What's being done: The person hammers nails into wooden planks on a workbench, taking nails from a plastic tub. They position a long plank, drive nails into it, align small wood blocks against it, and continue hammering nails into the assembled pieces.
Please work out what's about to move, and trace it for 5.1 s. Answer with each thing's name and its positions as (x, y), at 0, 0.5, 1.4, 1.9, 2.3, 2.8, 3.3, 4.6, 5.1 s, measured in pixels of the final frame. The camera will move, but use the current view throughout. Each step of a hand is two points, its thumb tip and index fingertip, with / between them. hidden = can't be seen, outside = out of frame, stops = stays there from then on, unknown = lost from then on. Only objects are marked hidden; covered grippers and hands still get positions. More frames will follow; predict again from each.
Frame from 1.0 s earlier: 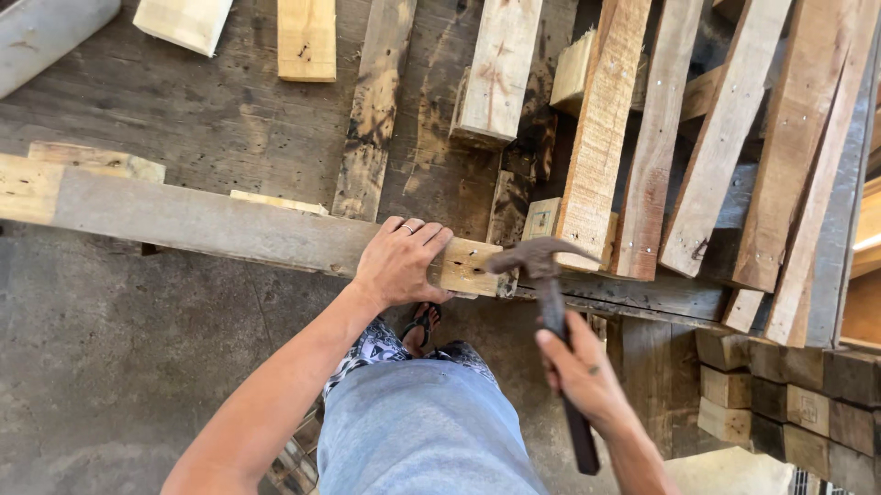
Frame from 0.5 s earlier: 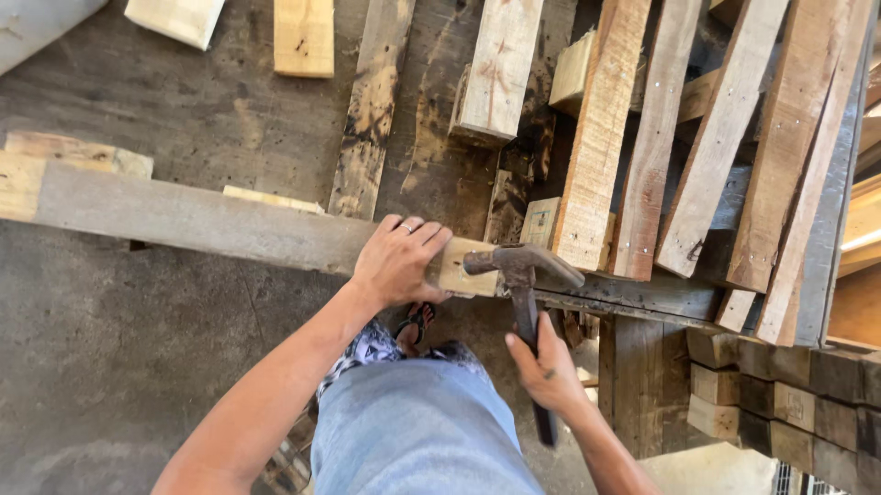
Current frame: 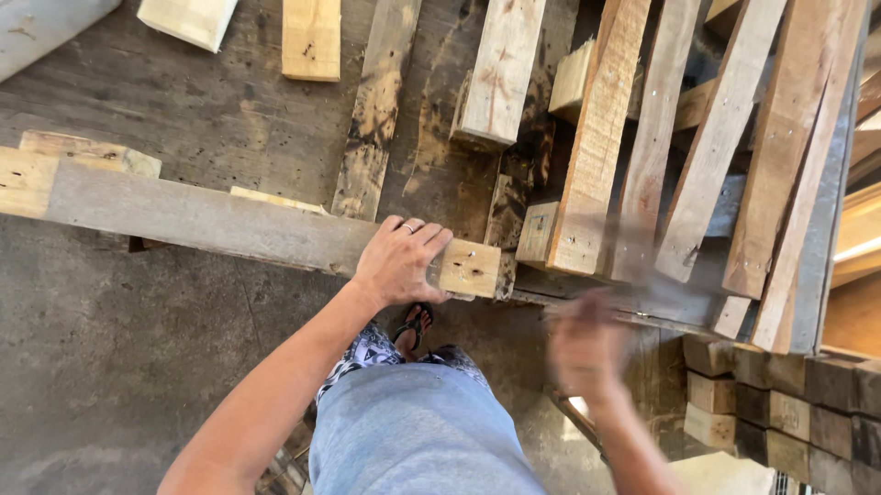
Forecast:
claw hammer: (619, 282) (754, 370) (595, 285) (519, 295) (530, 315) (528, 338) (383, 368) (154, 283) (141, 284)
left hand: (443, 298)/(444, 236) (444, 299)/(445, 237) (444, 296)/(446, 232) (442, 290)/(444, 226) (456, 292)/(449, 215) (124, 151)/(129, 116) (135, 166)/(144, 160) (93, 131)/(136, 155) (93, 131)/(101, 151)
right hand: (566, 323)/(581, 314) (665, 322)/(665, 306) (578, 331)/(585, 327) (508, 325)/(521, 328) (512, 330)/(518, 335) (497, 336)/(503, 343) (359, 363)/(362, 369) (133, 269)/(141, 281) (107, 268)/(116, 281)

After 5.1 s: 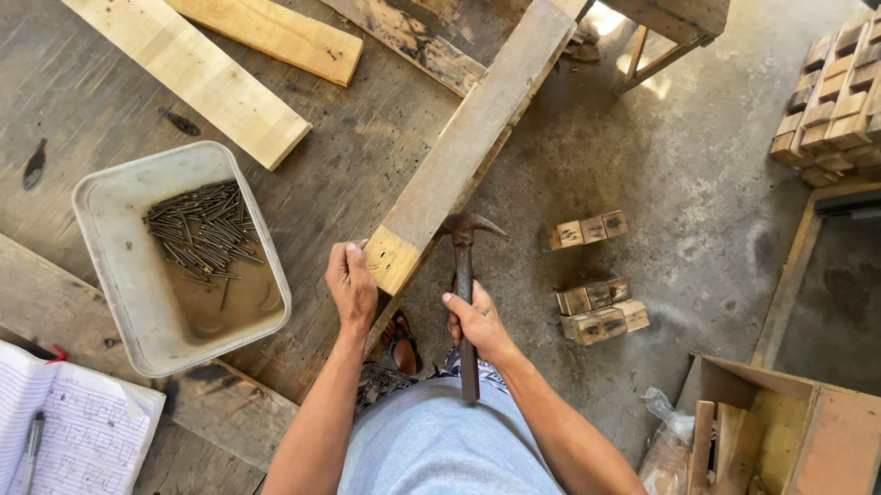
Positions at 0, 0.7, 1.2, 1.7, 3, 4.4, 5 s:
claw hammer: (464, 279) (475, 279) (477, 276) (480, 271) (483, 312) (534, 328) (529, 340)
long grey plank with pale ends: (478, 127) (478, 127) (478, 127) (478, 127) (477, 137) (465, 139) (465, 139)
left hand: (351, 241)/(361, 251) (364, 266)/(356, 252) (363, 262)/(361, 248) (345, 262)/(355, 243) (383, 267)/(367, 246) (226, 278)/(214, 271) (271, 287)/(267, 277)
right hand: (444, 297)/(454, 299) (460, 294)/(464, 294) (462, 291)/(468, 292) (465, 286)/(473, 289) (470, 326)/(476, 330) (522, 346)/(526, 350) (513, 355)/(520, 359)

